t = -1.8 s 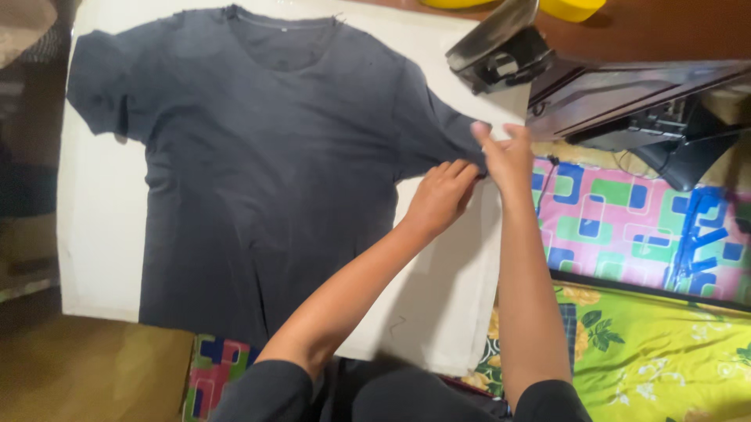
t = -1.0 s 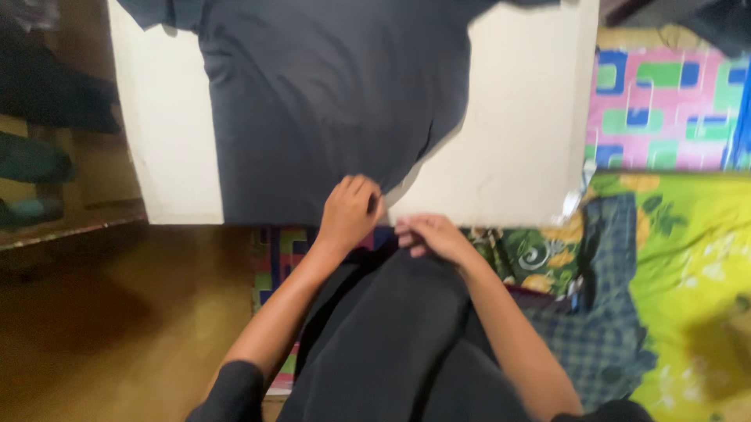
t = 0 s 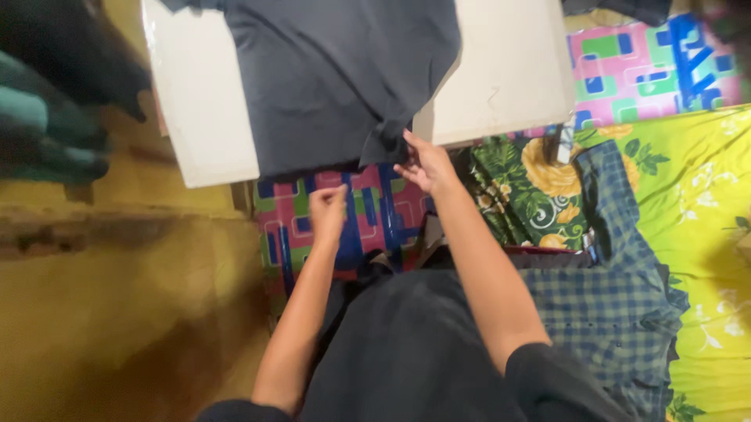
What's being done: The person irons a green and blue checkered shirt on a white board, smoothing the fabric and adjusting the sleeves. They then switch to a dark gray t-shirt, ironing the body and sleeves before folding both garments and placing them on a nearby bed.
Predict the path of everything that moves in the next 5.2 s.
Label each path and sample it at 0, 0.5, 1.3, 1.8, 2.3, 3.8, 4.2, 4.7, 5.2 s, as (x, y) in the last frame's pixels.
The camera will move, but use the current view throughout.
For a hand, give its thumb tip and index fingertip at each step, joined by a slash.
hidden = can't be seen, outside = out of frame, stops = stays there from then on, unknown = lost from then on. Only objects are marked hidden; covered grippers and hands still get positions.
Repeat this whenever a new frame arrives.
dark gray t-shirt: (340, 35) (344, 31) (348, 48) (347, 39) (348, 50) (369, 41) (373, 44) (384, 64) (344, 49)
left hand: (340, 187)/(335, 191) (391, 152)/(400, 151) (391, 162)/(391, 163) (396, 174)/(398, 172) (272, 176)/(284, 181) outside outside (171, 13)/(129, 12) outside
right hand: (407, 135)/(408, 144) (448, 142)/(440, 153) (468, 151)/(461, 150) (470, 146)/(457, 143) (505, 136)/(502, 129) (253, 29)/outside (252, 30)/outside (288, 20)/outside outside

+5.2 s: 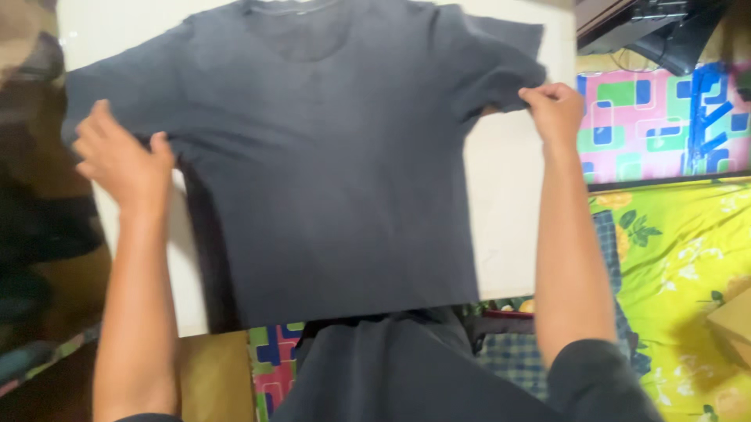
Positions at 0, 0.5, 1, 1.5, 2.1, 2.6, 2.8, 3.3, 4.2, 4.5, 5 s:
black and steel clothes iron: hidden hidden hidden outside outside outside outside outside (378, 151) (377, 110) (376, 155)
left hand: (157, 142)/(98, 106) (487, 127)/(489, 110) (493, 142)/(496, 127) (505, 113)/(514, 100) (383, 17)/outside (403, 30)/outside (405, 31)/outside (372, 144)/(336, 125) (284, 150)/(265, 112) (281, 153)/(261, 113) (278, 148)/(252, 108)
right hand: (524, 89)/(533, 95) (544, 80)/(558, 69) (541, 31)/(558, 34) (555, 29)/(572, 10) (533, 33)/(550, 3) (541, 47)/(567, 7) (470, 98)/(482, 53) outside (371, 134)/(387, 145) (380, 80)/(398, 84) (376, 136)/(396, 139)

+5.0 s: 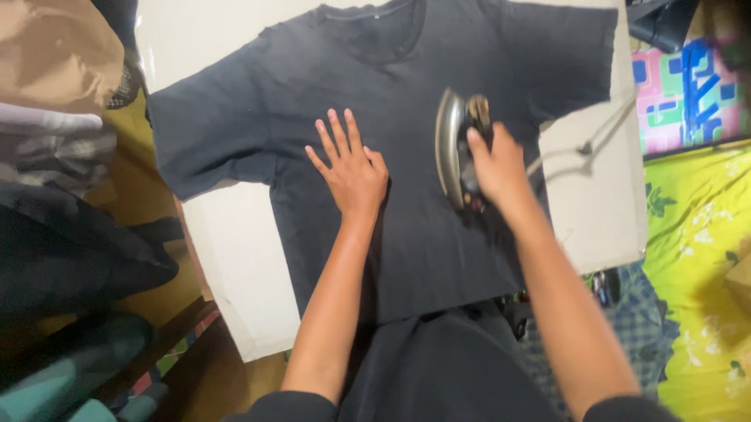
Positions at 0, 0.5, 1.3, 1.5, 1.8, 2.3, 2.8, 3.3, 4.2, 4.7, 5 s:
dark gray t-shirt: (401, 164) (401, 164) (401, 164) (401, 164) (401, 164) (401, 164) (401, 164) (401, 164) (397, 172) (401, 174) (398, 179)
black and steel clothes iron: (466, 150) (467, 92) (483, 105) (501, 189) (491, 131) (507, 237) (491, 175) (504, 216) (485, 277) (484, 314) (488, 305)
left hand: (368, 151)/(346, 112) (374, 155)/(353, 117) (376, 157)/(356, 117) (377, 154)/(355, 113) (376, 154)/(355, 114) (375, 157)/(357, 126) (408, 198)/(405, 171) (414, 329)/(398, 313) (443, 326)/(447, 316) (441, 326)/(449, 320) (437, 323)/(447, 316)
right hand: (470, 131)/(483, 133) (472, 56)/(487, 61) (486, 78)/(498, 79) (506, 180)/(518, 181) (496, 112)/(508, 116) (510, 220)/(518, 220) (496, 157)/(509, 157) (510, 201)/(520, 197) (489, 271)/(499, 264) (482, 311)/(497, 301) (485, 300)/(502, 289)

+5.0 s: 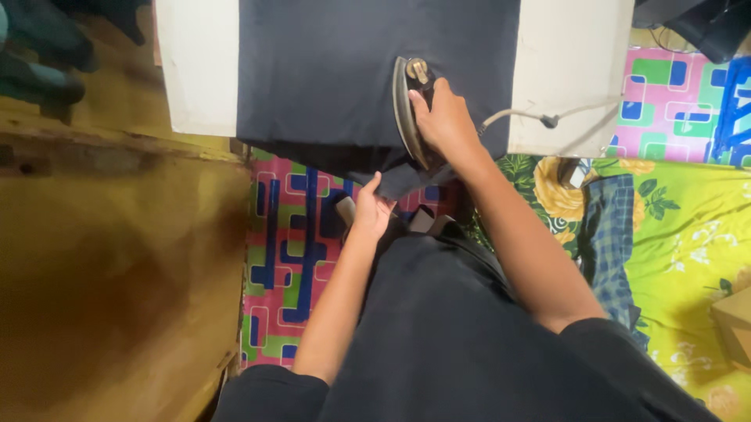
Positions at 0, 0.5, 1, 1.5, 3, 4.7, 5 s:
dark gray t-shirt: (378, 26) (378, 17) (377, 14) (376, 20) (379, 15) outside outside
black and steel clothes iron: (418, 114) (426, 171) (459, 106) (483, 92) (485, 161) outside outside
left hand: (376, 172)/(389, 172) (370, 179)/(396, 165) (401, 184)/(403, 182) (443, 191)/(444, 194) (445, 180)/(463, 171) (410, 61)/(410, 51) (402, 23)/outside
right hand: (412, 91)/(435, 97) (419, 180)/(427, 163) (457, 85)/(473, 88) (486, 65)/(501, 68) (489, 145)/(505, 146) outside outside

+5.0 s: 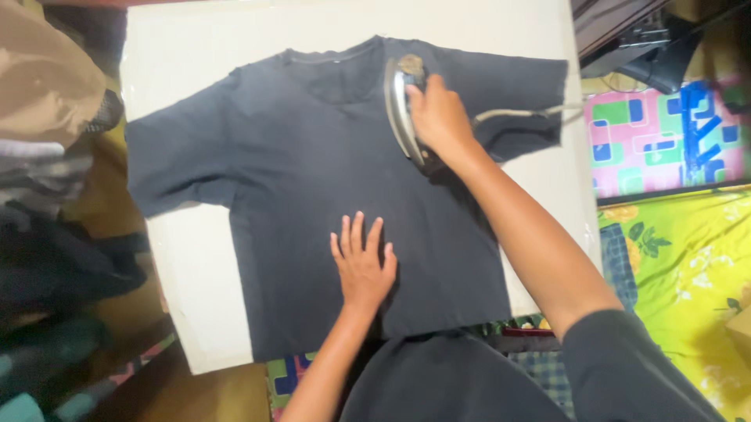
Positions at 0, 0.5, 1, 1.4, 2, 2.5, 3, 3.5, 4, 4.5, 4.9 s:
black and steel clothes iron: (411, 111) (436, 102) (526, 102) (568, 103) (595, 96) (523, 110) (581, 92) (561, 134) (539, 116) (602, 82) (380, 176)
left hand: (388, 246)/(376, 219) (389, 236)/(374, 207) (412, 227)/(393, 198) (521, 161)/(525, 134) (455, 123)/(447, 107) (451, 108)/(438, 81) (483, 122)/(478, 83) (471, 113)/(467, 68) (451, 110)/(436, 69) (446, 115)/(431, 84) (256, 237)/(241, 228)
right hand: (412, 85)/(432, 88) (435, 75)/(454, 75) (530, 78)/(549, 76) (567, 84)/(582, 81) (597, 73)/(613, 68) (517, 88)/(537, 88) (583, 67)/(600, 69) (556, 120)/(574, 122) (543, 97)/(563, 98) (592, 55)/(614, 56) (380, 161)/(394, 153)

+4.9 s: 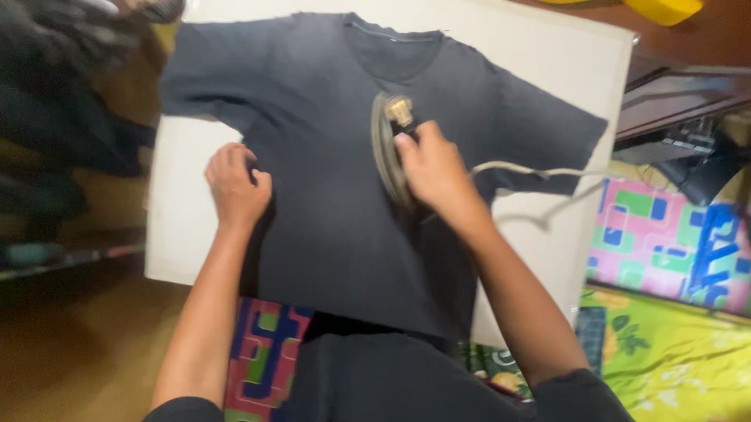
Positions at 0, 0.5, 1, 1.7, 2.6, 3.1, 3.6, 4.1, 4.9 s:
dark gray t-shirt: (366, 176) (372, 174) (376, 172) (387, 181) (397, 183) (389, 178) stops
black and steel clothes iron: (399, 152) (309, 83) (297, 76) (307, 82) (266, 88) (244, 91) (213, 72) (177, 61) (558, 100)
left hand: (263, 169)/(254, 154) (181, 123)/(176, 112) (175, 119)/(170, 117) (198, 50)/(172, 37) (185, 47)/(183, 51) (177, 47)/(178, 49) (173, 50)/(173, 52) (177, 50)/(177, 53) (189, 58)/(167, 61)
right hand: (404, 137)/(420, 138) (306, 56)/(329, 63) (293, 49)/(317, 60) (309, 54)/(334, 61) (262, 61)/(289, 70) (241, 64)/(271, 77) (201, 46)/(233, 51) (159, 48)/(192, 47) (559, 117)/(586, 90)

